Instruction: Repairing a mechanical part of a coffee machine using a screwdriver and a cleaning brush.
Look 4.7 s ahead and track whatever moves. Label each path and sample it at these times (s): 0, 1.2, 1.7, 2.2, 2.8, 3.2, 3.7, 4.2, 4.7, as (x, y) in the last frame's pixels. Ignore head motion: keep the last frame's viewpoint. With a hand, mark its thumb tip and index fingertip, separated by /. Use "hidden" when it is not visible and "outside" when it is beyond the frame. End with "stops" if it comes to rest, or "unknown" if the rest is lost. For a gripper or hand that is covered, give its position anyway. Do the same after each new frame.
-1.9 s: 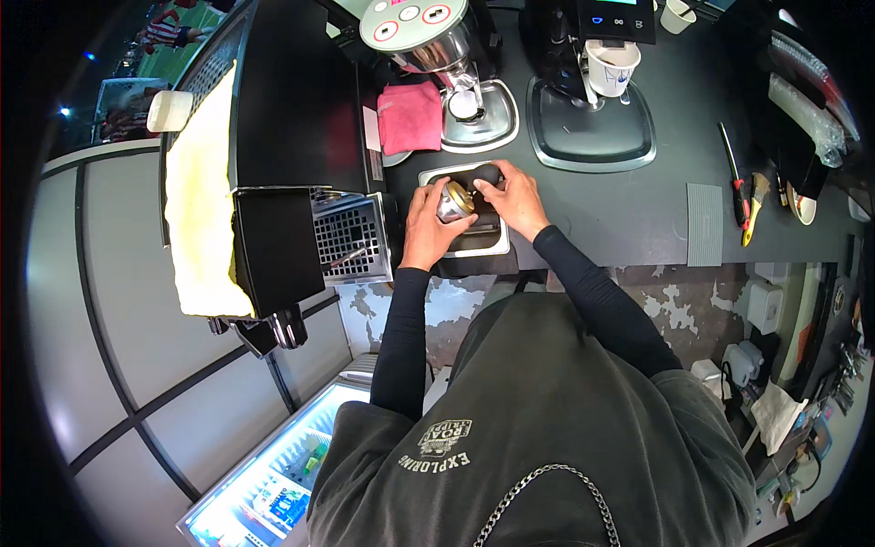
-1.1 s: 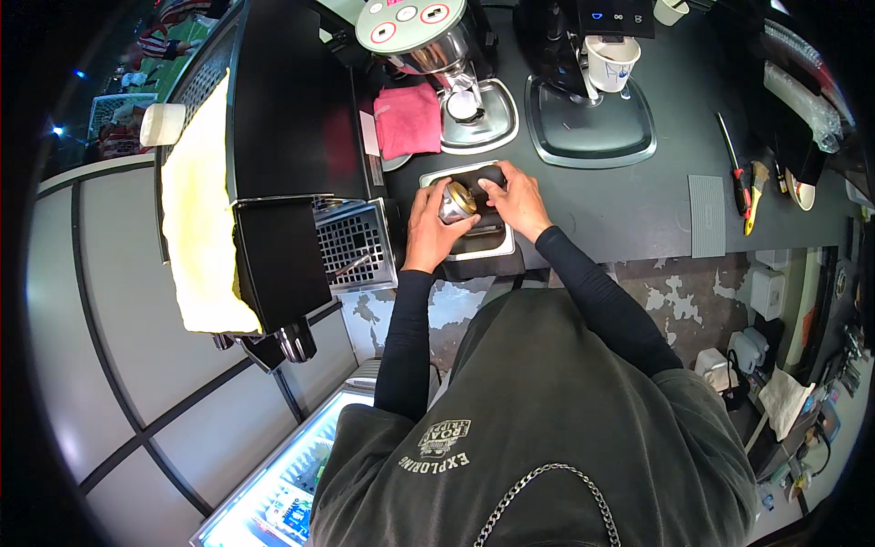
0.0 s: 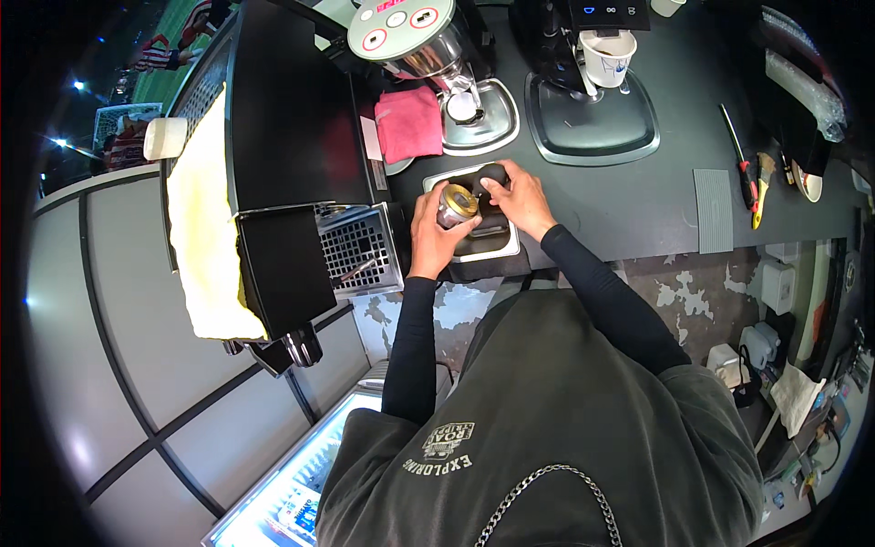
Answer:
black rubber air blower bulb: (494, 175) (476, 170) (475, 171) (473, 170) (477, 173) (481, 185) stops
right hand: (484, 182)/(494, 169) (468, 174)/(478, 161) (468, 171)/(474, 162) (467, 175)/(477, 161) (469, 177)/(476, 161) (473, 192)/(478, 178) stops

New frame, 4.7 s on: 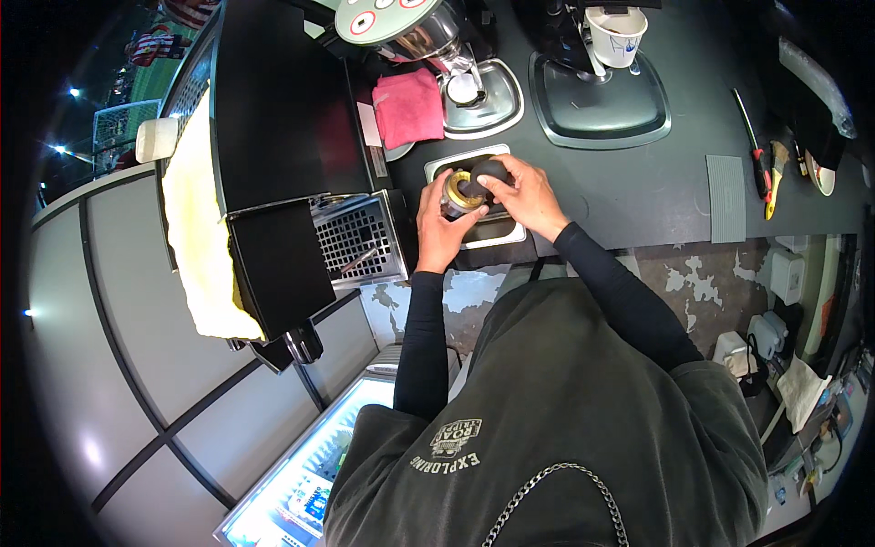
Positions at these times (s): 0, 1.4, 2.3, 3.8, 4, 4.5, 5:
round brass and steel grinder burr carrier: (462, 194) (461, 193) (450, 194) (468, 187) (467, 188) (470, 182) (473, 179)
black rubber air blower bulb: (489, 175) (560, 182) (588, 179) (482, 152) (481, 151) (495, 174) (493, 151)
left hand: (482, 209)/(450, 170) (489, 206)/(435, 177) (479, 206)/(418, 181) (469, 211)/(462, 165) (468, 210)/(463, 165) (481, 202)/(455, 165) (491, 198)/(466, 168)
right hand: (483, 180)/(487, 161) (556, 191)/(564, 164) (588, 183)/(597, 163) (482, 154)/(482, 135) (479, 156)/(480, 138) (494, 181)/(500, 162) (490, 153)/(497, 134)

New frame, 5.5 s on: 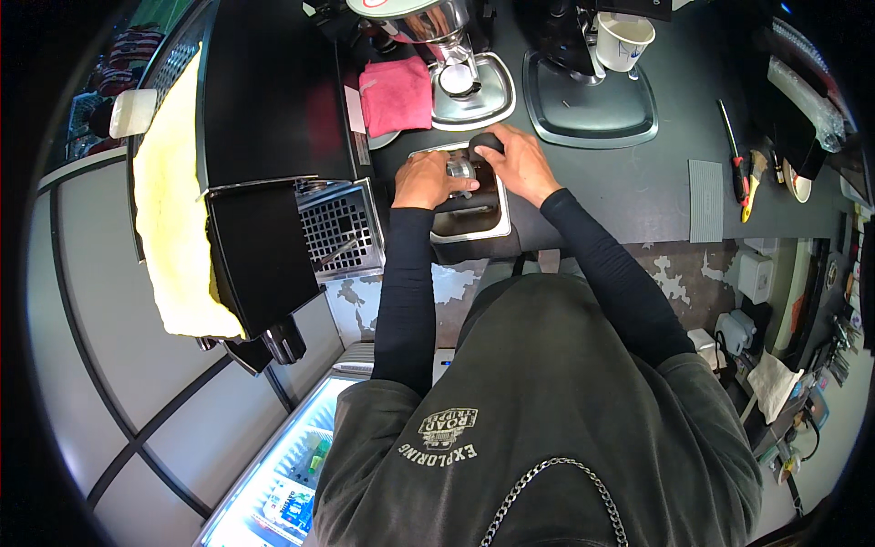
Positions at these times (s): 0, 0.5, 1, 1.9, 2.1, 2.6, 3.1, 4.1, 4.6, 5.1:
round brass and steel grinder burr carrier: (459, 172) (453, 173) (438, 187) (452, 199) (456, 191) (452, 198) (478, 180) (734, 230) (709, 189) (689, 186)
black rubber air blower bulb: (485, 146) (493, 165) (499, 174) (597, 189) (562, 174) (516, 151) stops
left hand: (477, 189)/(449, 163) (470, 182)/(432, 163) (458, 187)/(420, 180) (468, 215)/(427, 177) (473, 210)/(428, 167) (477, 218)/(422, 172) (511, 211)/(462, 144) (748, 261)/(721, 191) (716, 220)/(708, 165) (690, 207)/(688, 164)
right hand: (480, 147)/(486, 129) (486, 167)/(496, 153) (494, 181)/(501, 166) (593, 200)/(603, 180) (561, 191)/(569, 163) (535, 168)/(543, 129) (598, 220)/(597, 222) (732, 281)/(727, 282) (742, 254)/(737, 251) (764, 196)/(765, 191)

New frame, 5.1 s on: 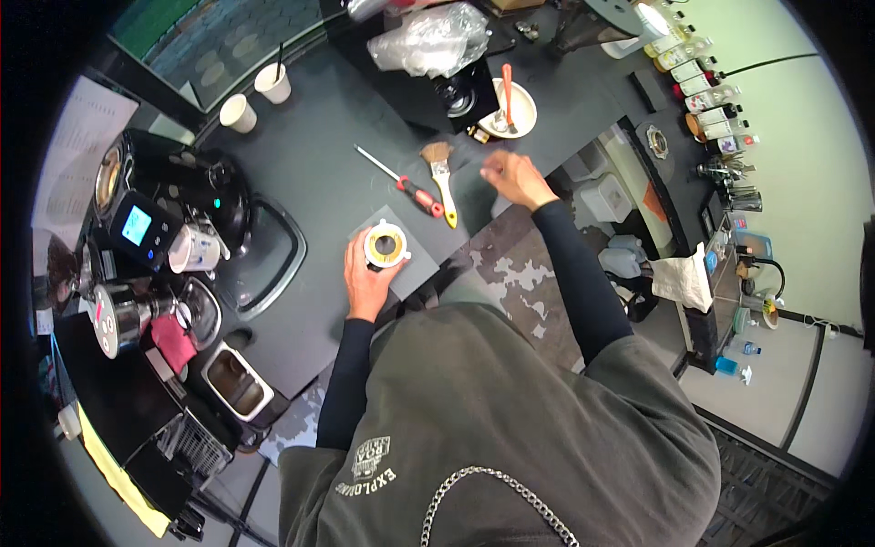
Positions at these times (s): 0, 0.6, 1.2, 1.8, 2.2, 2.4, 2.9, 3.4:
round brass and steel grinder burr carrier: (386, 245) (398, 247) (404, 243) stops
stubby yellow and black screwdriver: (477, 134) (474, 173) (393, 235) (394, 235) (403, 230) (401, 227) hidden hidden
left hand: (403, 259)/(369, 230) (414, 259)/(379, 229) (414, 257)/(387, 228) stops
right hand: (482, 171)/(487, 162) (475, 180)/(484, 170) (403, 242)/(410, 226) (401, 240)/(398, 225) (403, 239)/(408, 224) (402, 239)/(400, 224) (408, 233)/(402, 222) (405, 230)/(400, 220)

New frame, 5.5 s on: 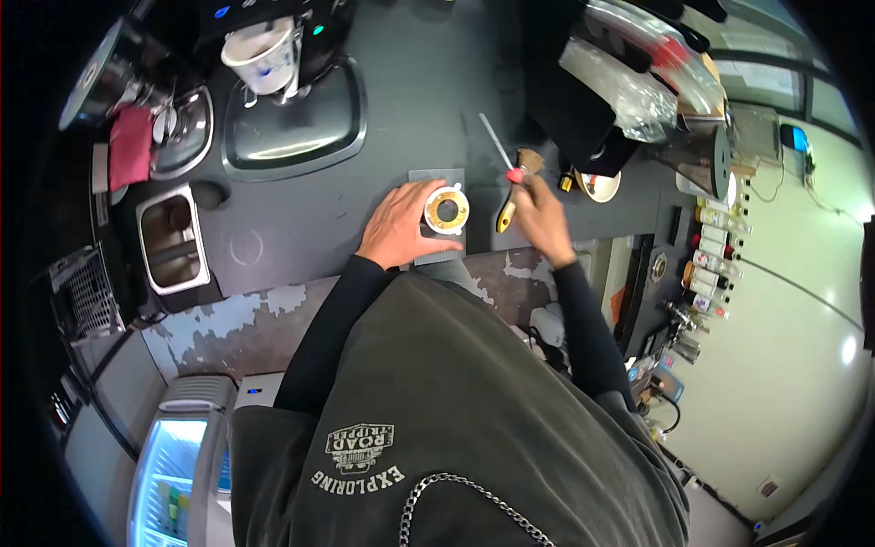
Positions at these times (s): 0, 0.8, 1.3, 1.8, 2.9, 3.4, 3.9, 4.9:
round brass and steel grinder burr carrier: (446, 211) (451, 212) (453, 213) (455, 212) (462, 212) stops
long red and black screwdriver: (514, 174) (541, 237) (538, 231) (532, 224) (530, 220) (541, 203) (514, 237) (538, 232)
left hand: (453, 241)/(444, 182) (461, 232)/(459, 188) (462, 231)/(459, 192) (465, 229)/(462, 188) (470, 231)/(468, 189) stops
right hand: (518, 189)/(519, 180) (553, 250)/(565, 250) (546, 238)/(564, 255) (527, 231)/(562, 242) (527, 233)/(557, 224) (522, 207)/(569, 209) (516, 228)/(514, 247) (512, 230)/(563, 255)

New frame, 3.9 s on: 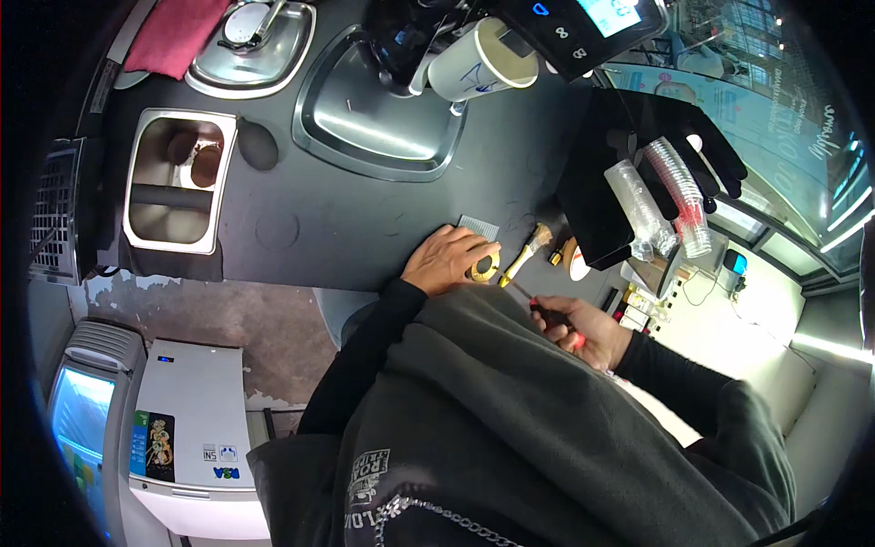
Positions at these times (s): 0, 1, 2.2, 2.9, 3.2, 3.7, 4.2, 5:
round brass and steel grinder burr carrier: (483, 264) (486, 263) (485, 264) (488, 263) (479, 259) (468, 255) (466, 257) (477, 258)
long red and black screwdriver: (536, 304) (546, 301) (547, 302) (549, 295) (567, 298) (544, 299) (542, 300) (544, 288)
left hand: (485, 283)/(497, 245) (487, 280)/(499, 246) (486, 281)/(498, 246) (488, 280)/(498, 239) (480, 284)/(489, 230) (475, 282)/(475, 230) (463, 274)/(475, 230) (481, 276)/(480, 233)
right hand: (539, 296)/(538, 313) (534, 297)/(557, 323) (533, 301)/(564, 320) (538, 306)/(562, 303) (568, 305)/(583, 303) (548, 311)/(545, 306) (549, 313)/(545, 302) (552, 299)/(551, 300)

